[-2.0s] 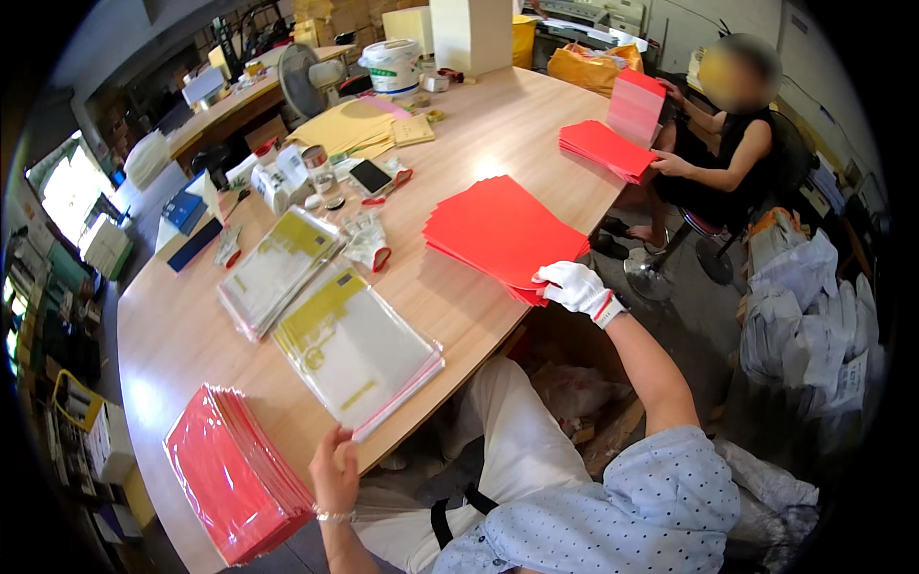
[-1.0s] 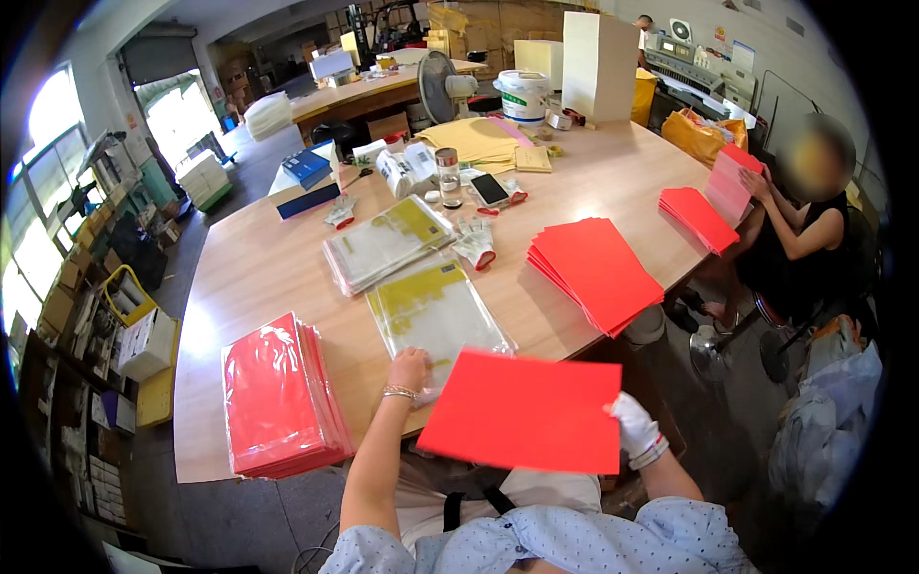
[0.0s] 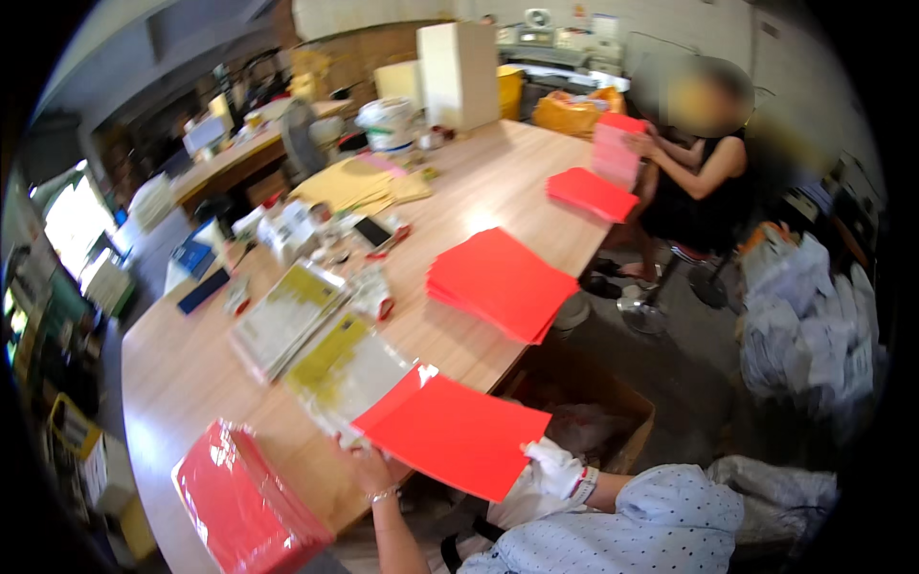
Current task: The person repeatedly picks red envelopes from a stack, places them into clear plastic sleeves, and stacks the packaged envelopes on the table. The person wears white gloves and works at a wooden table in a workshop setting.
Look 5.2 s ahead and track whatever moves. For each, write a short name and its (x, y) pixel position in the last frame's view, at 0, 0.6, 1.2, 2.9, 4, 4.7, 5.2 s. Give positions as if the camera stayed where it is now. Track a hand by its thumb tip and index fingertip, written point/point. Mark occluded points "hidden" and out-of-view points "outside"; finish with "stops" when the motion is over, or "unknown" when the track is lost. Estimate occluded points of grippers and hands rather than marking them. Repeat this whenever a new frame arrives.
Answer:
red envelope: (454, 432) (434, 433) (396, 414) (409, 400) (376, 432) (244, 502) (243, 493)
clear plastic sleeve: (352, 376) (346, 384) (401, 411) (407, 406) (377, 432) (243, 502) (243, 493)
left hand: (370, 442)/(340, 434) (382, 430)/(373, 423) (465, 460)/(462, 453) (410, 502)/(412, 497) (374, 507)/(370, 503) (239, 570)/(222, 559) outside
right hand: (524, 444)/(514, 441) (517, 444)/(508, 439) (479, 429)/(470, 431) (565, 412)/(562, 403) (467, 448)/(454, 438) (290, 532)/(288, 530) (467, 469)/(454, 464)

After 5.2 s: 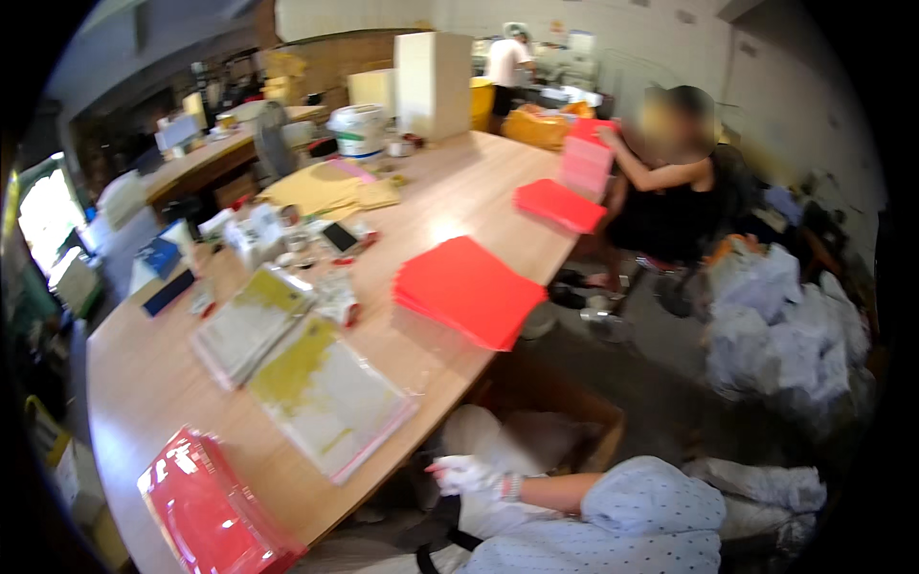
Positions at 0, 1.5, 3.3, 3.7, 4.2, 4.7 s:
red envelope: (472, 290) (472, 290) (472, 290) (472, 290) (472, 285) (490, 319)
left hand: outside (341, 553)/(346, 544) unknown
right hand: (439, 477)/(426, 472) (466, 464)/(457, 463) (468, 463)/(463, 463) (513, 380)/(509, 371) (504, 336)/(502, 325) (550, 335)/(545, 346)

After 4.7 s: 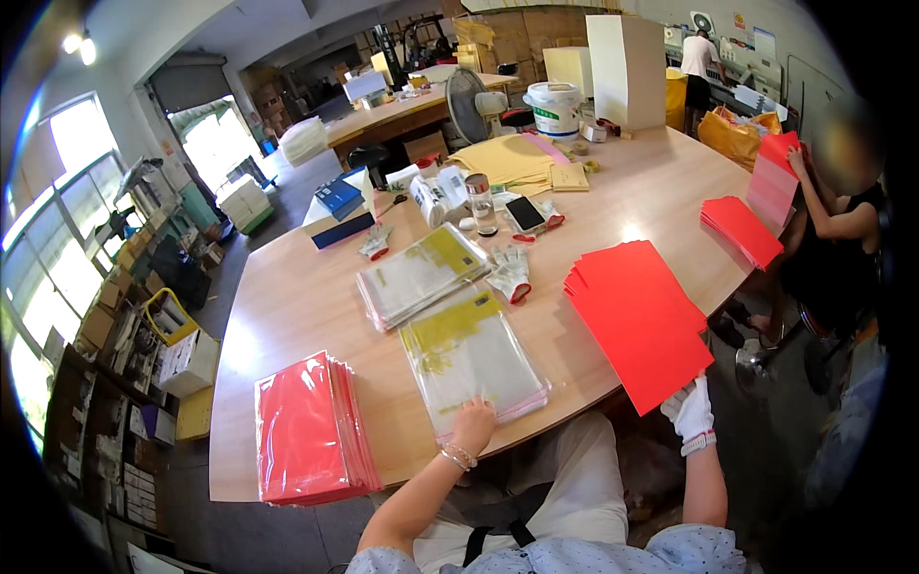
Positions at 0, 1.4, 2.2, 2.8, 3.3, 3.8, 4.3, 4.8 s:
red envelope: (645, 333) (569, 445) (507, 386) (508, 388) (499, 389) (501, 399) (328, 403) (306, 424)
clear plastic sleeve: (471, 362) (472, 362) (504, 390) (507, 393) (500, 393) (502, 399) (328, 403) (306, 424)
left hand: (483, 416)/(480, 411) (510, 430)/(497, 416) (494, 468)/(502, 460) (475, 470)/(496, 469) (476, 476)/(471, 464) (464, 462)/(461, 464) (294, 480)/(290, 465) (261, 481)/(254, 471)
right hand: (693, 368)/(685, 379) (619, 476)/(614, 471) (540, 460)/(537, 462) (689, 396)/(688, 395) (582, 437)/(580, 429) (577, 421)/(583, 419) (417, 459)/(407, 440) (393, 456)/(384, 454)

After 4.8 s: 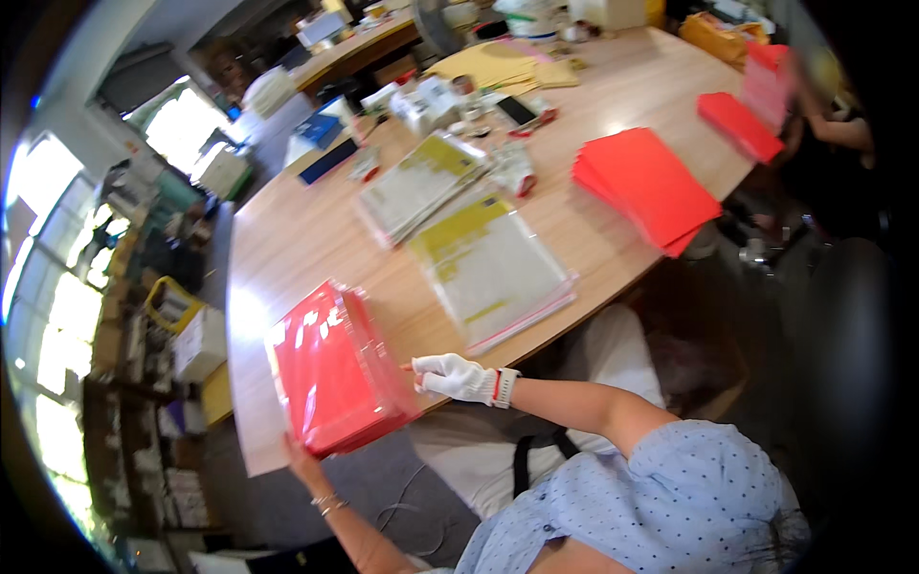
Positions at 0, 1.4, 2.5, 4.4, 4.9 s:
red envelope: (650, 185) (647, 244) (575, 329) (531, 290) (528, 294)
clear plastic sleeve: (491, 267) (485, 268) (480, 259) (531, 292) (530, 292)
left hand: (297, 439)/(288, 430) (498, 318)/(477, 320) (489, 320)/(453, 307) (516, 383)/(540, 382) (522, 390)/(514, 388)
right hand: (427, 377)/(418, 376) (706, 276)/(700, 266) (643, 355)/(641, 348) (715, 277)/(713, 284) (616, 326)/(612, 320)

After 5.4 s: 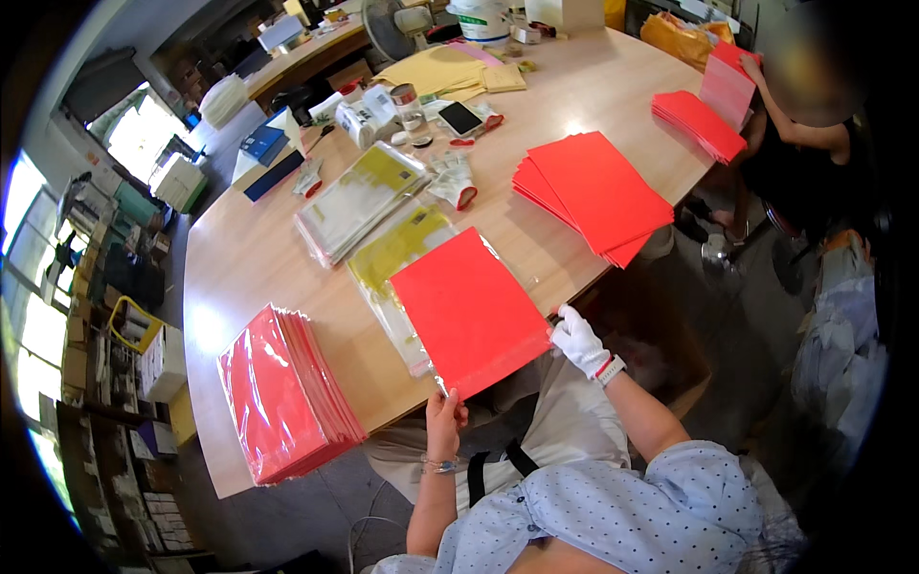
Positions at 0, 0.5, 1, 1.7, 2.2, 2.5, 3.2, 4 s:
red envelope: (471, 311) (249, 375) (271, 395) stops
clear plastic sleeve: (471, 311) (249, 375) (271, 395) stops
red envelope: (600, 191) (600, 191) (600, 191) (597, 229) (605, 249) (543, 383) (529, 359) (454, 308)
clear plastic sleeve: (388, 261) (388, 261) (388, 261) (388, 261) (424, 281) (424, 287) (422, 280) (461, 305)
left hand: (448, 390)/(455, 391) (240, 470)/(237, 457) (247, 493)/(230, 492) (477, 328)/(474, 328) (465, 335)/(455, 333) (465, 338)/(449, 331) (447, 355)/(432, 340) (524, 381)/(525, 376)
right hand: (553, 332)/(554, 318) (331, 417)/(320, 406) (451, 353)/(449, 346) (613, 315)/(618, 301) (663, 283)/(659, 281) (635, 353)/(617, 339) (615, 367)/(605, 359) (542, 352)/(531, 353)

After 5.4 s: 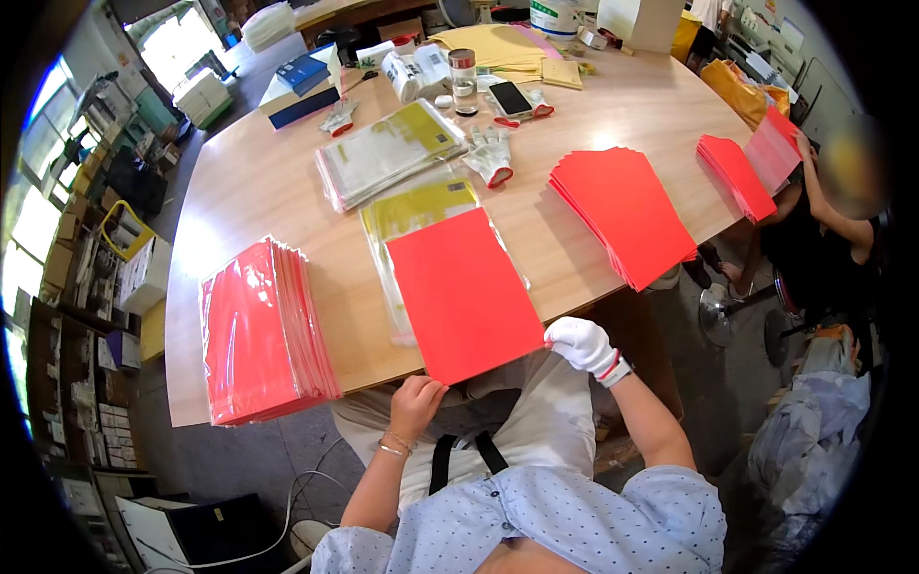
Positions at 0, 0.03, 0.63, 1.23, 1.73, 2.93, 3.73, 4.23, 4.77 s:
red envelope: (464, 294) (466, 296) (457, 304) (258, 323) (251, 329) stops
clear plastic sleeve: (464, 294) (466, 296) (456, 305) (258, 323) (251, 329) stops
red envelope: (627, 214) (627, 214) (627, 214) (627, 214) (624, 208) (654, 241) (512, 393) (511, 385) (505, 362)
clear plastic sleeve: (409, 215) (409, 215) (409, 215) (409, 215) (409, 215) (409, 215) (409, 215) (433, 253) (425, 246)
thin clear peel-off strip: hidden hidden hidden (453, 311) (453, 311) hidden (410, 393) hidden hidden
left hand: (446, 383)/(438, 383) (445, 381)/(436, 381) (413, 372)/(411, 363) (217, 398)/(211, 382) (363, 400)/(361, 381) (427, 392)/(415, 391) (397, 402)/(398, 400) (425, 311)/(426, 303) (418, 294)/(424, 294)
right hand: (550, 344)/(549, 337) (549, 342)/(550, 338) (526, 357)/(523, 335) (299, 370)/(292, 359) (635, 297)/(637, 274) (678, 284)/(673, 279) (619, 389)/(604, 377) (621, 387)/(605, 376) (604, 390)/(595, 385)

